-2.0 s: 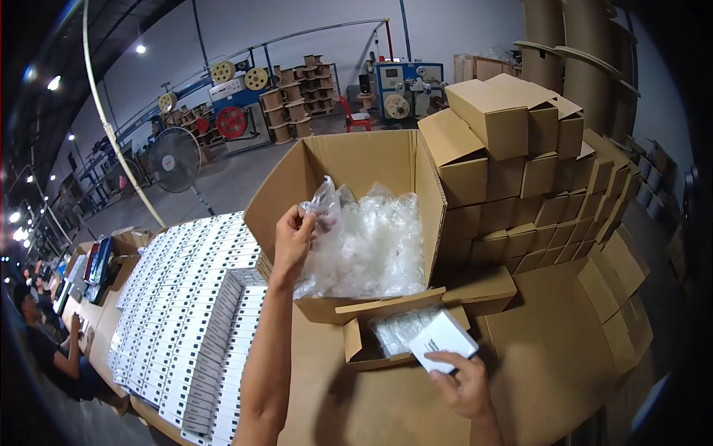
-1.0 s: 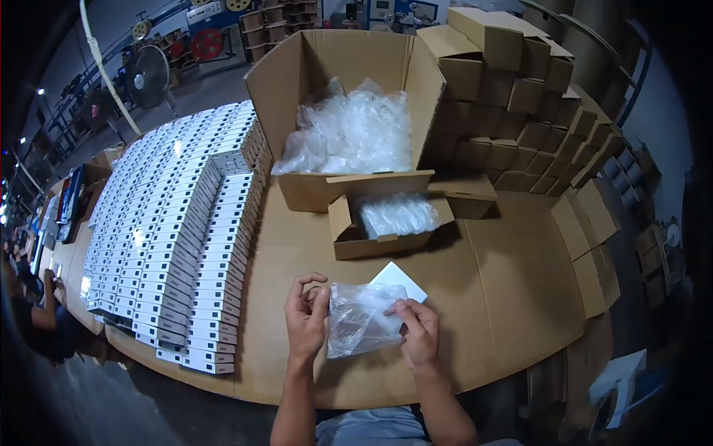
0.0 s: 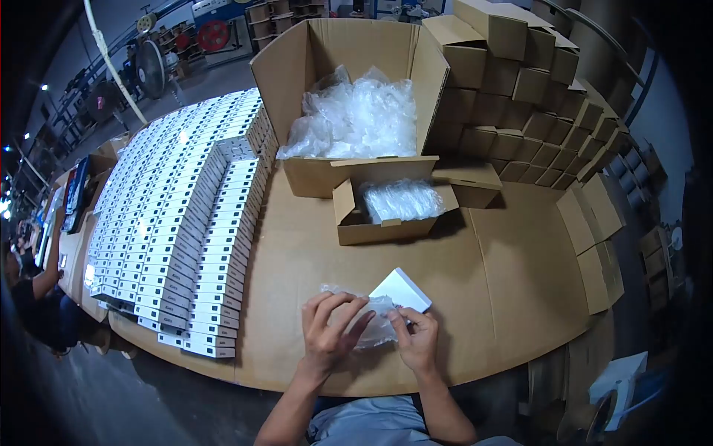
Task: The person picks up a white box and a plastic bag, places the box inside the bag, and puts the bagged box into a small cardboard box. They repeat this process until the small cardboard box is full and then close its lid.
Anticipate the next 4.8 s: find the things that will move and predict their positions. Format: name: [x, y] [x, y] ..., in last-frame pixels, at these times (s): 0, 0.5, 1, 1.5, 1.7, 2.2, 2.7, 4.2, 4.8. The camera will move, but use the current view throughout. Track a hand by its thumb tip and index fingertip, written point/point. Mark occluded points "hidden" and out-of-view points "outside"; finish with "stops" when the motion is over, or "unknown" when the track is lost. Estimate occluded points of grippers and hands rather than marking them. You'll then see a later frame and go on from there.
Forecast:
white box with logo: [400, 295] [404, 299] [401, 303] [413, 302] [403, 303] [376, 285] [350, 286] [365, 301] [366, 302]
clear plastic bag: [365, 320] [370, 328] [357, 331] [365, 311] [354, 311] [367, 318] [358, 321] [365, 304] [365, 303]
left hand: [364, 314]/[361, 303] [365, 300]/[352, 298] [357, 290]/[354, 258] [321, 319]/[311, 266] [366, 328]/[344, 285] [371, 328]/[353, 294] [361, 318]/[353, 290] [327, 295]/[337, 272] [338, 297]/[349, 298]
right hand: [387, 316]/[390, 315] [389, 318]/[393, 316] [383, 327]/[390, 323] [389, 327]/[396, 325] [384, 329]/[390, 326] [387, 296]/[391, 253] [375, 296]/[360, 275] [377, 321]/[385, 288] [399, 296]/[395, 292]

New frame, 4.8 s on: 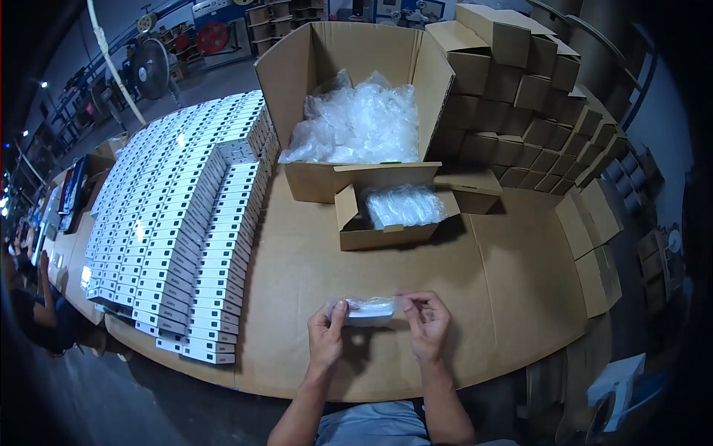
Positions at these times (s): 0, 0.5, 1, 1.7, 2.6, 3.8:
white box with logo: [370, 308] [371, 321] [379, 315] [388, 202] [375, 206] [368, 205]
clear plastic bag: [369, 309] [366, 321] [376, 320] [388, 199] [374, 204] [368, 203]
white box with logo: hidden hidden hidden hidden [217, 143] [435, 285]
left hand: [342, 303]/[352, 304] [337, 305]/[349, 300] [363, 314]/[366, 303] [329, 208]/[326, 213] [226, 149]/[228, 137] [328, 108]/[312, 100]
right hand: [402, 302]/[399, 298] [380, 331]/[383, 314] [395, 322]/[400, 308] [395, 227]/[404, 215] [365, 220]/[374, 213] [437, 293]/[431, 286]

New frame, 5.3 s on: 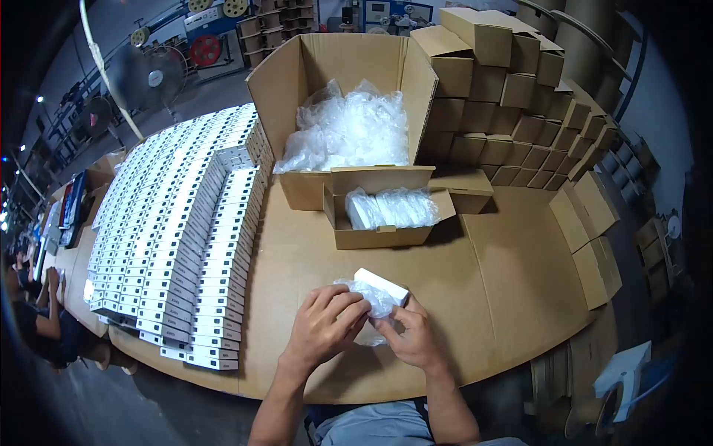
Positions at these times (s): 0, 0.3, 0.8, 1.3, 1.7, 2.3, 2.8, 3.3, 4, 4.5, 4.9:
white box with logo: [382, 288] [390, 294] [388, 294] [392, 301] [389, 301] [403, 297] [424, 278] [360, 286] [358, 295] [365, 311] [365, 309]
clear plastic bag: [370, 309] [375, 324] [366, 323] [373, 325] [370, 330] [365, 309] [359, 320] [364, 325] [356, 321] [364, 315] [361, 309]
left hand: [357, 315]/[365, 305] [355, 325]/[355, 313] [368, 325]/[357, 300] [353, 325]/[346, 317] [378, 319]/[365, 308] [327, 299]/[324, 273] [355, 332]/[350, 318] [366, 332]/[358, 313] [337, 310]/[343, 299] [328, 306]/[345, 298] [328, 307]/[345, 295]
right hand: [373, 322]/[373, 307] [380, 326]/[388, 319] [380, 328]/[387, 317] [390, 331]/[393, 326] [380, 336]/[388, 325] [383, 328]/[396, 319] [441, 291]/[460, 261] [382, 293]/[371, 286] [389, 309]/[394, 289] [394, 304]/[394, 302] [383, 315]/[388, 294]

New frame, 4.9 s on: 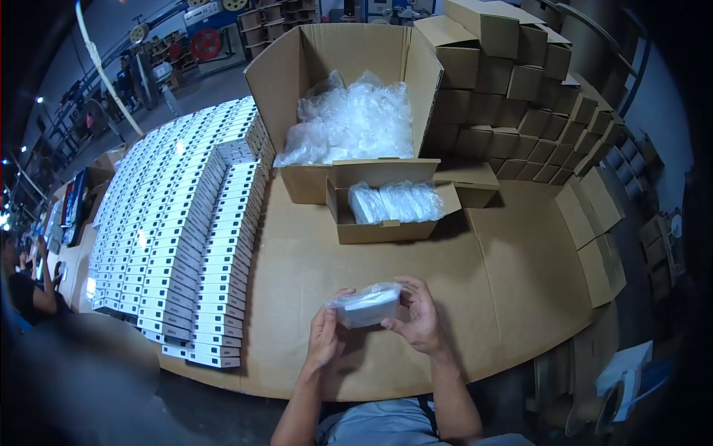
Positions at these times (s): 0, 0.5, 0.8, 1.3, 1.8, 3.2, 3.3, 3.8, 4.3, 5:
white box with logo: [368, 307] [366, 313] [368, 309] [366, 317] [358, 305] [360, 206] stops
clear plastic bag: [364, 307] [365, 312] [366, 308] [365, 319] [357, 308] [359, 204] stops
white box with logo: hidden hidden hidden hidden hidden [222, 141] [221, 142] [230, 160] [406, 260] [435, 240]
left hand: [331, 304]/[348, 292] [340, 303]/[352, 309] [332, 298]/[348, 304] [332, 299]/[345, 285] [351, 313]/[353, 297] [228, 149]/[228, 136] [229, 149]/[228, 137] [222, 176]/[217, 160] [375, 245]/[370, 225] [349, 105]/[338, 98]
right hand: [386, 313]/[392, 291] [389, 311]/[387, 306] [376, 327]/[373, 311] [380, 325]/[379, 307] [380, 315]/[377, 299] [358, 220]/[360, 218] [356, 220]/[361, 213] [344, 260]/[357, 212] [407, 273]/[400, 270] [429, 264]/[423, 252]

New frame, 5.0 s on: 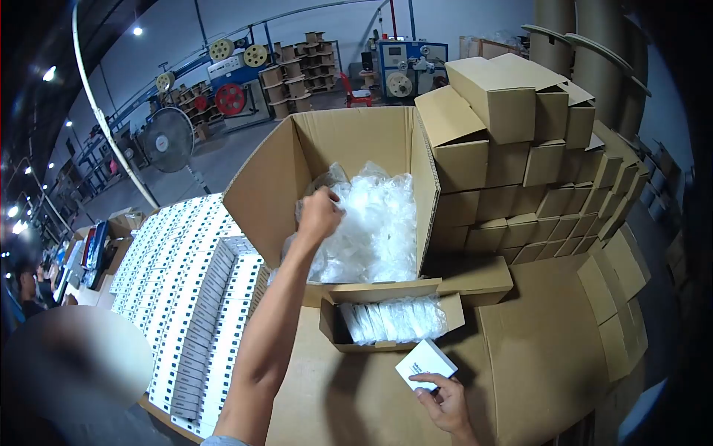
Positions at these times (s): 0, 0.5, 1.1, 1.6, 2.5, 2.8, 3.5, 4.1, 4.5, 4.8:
white box with logo: [426, 368] [395, 366] [376, 426] [393, 417] [391, 422] [403, 418] [403, 419] [343, 437] [343, 434] [351, 429]
clear plastic bag: [351, 212] [356, 340] [341, 420] [351, 427] outside [358, 434] [354, 444] outside outside outside
left hand: [346, 212]/[335, 202] [325, 351]/[323, 352] [321, 417]/[323, 407] [325, 430]/[308, 424] [359, 439]/[371, 419] [316, 434]/[312, 387] outside/[351, 437] outside/[358, 435] outside/[359, 435] outside/[362, 438]
right hand: [418, 390]/[413, 379] [355, 401]/[380, 367] [366, 436]/[365, 433] [373, 436]/[381, 431] [375, 444]/[383, 438] [381, 439]/[390, 435] [403, 434]/[403, 424] outside/[354, 443] outside/[343, 439] outside/[354, 430]

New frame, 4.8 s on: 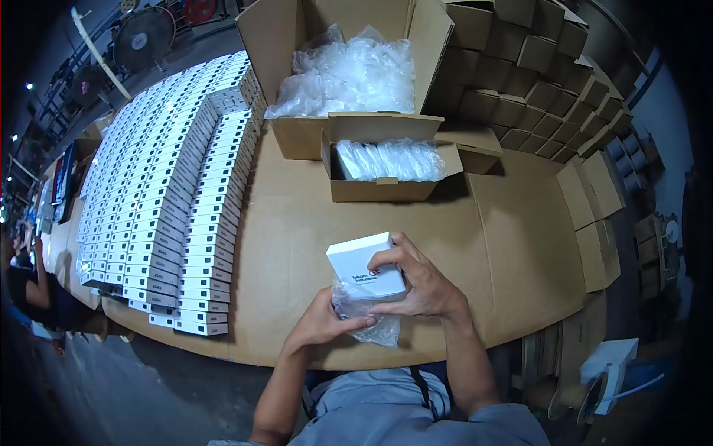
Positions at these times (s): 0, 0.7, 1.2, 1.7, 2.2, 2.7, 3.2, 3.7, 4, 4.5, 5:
white box with logo: [367, 266] [345, 252] [348, 255] [366, 270] [367, 277] [365, 299] [375, 292] [375, 292] [372, 290] [377, 289] [366, 277]
clear plastic bag: [368, 313] [361, 303] [361, 304] [365, 301] [360, 293] [363, 299] [374, 292] [375, 290] [372, 288] [376, 286] [367, 276]
left hand: [372, 320]/[370, 293] [343, 271]/[310, 234] [340, 272]/[314, 236] [340, 279]/[332, 247] [336, 283]/[332, 280] [350, 274]/[347, 271] [354, 288]/[354, 286] [350, 283]/[332, 268] [370, 304]/[368, 274] [353, 289]/[354, 274] [337, 267]/[350, 276]
right hand: [376, 312]/[371, 267] [379, 291]/[384, 268] [383, 285]/[383, 277] [398, 273]/[400, 268] [397, 283]/[402, 277] [387, 282]/[388, 277] [392, 298]/[396, 289] [398, 291]/[400, 282] [397, 282]/[403, 272] [398, 274]/[404, 238] [401, 273]/[400, 265]

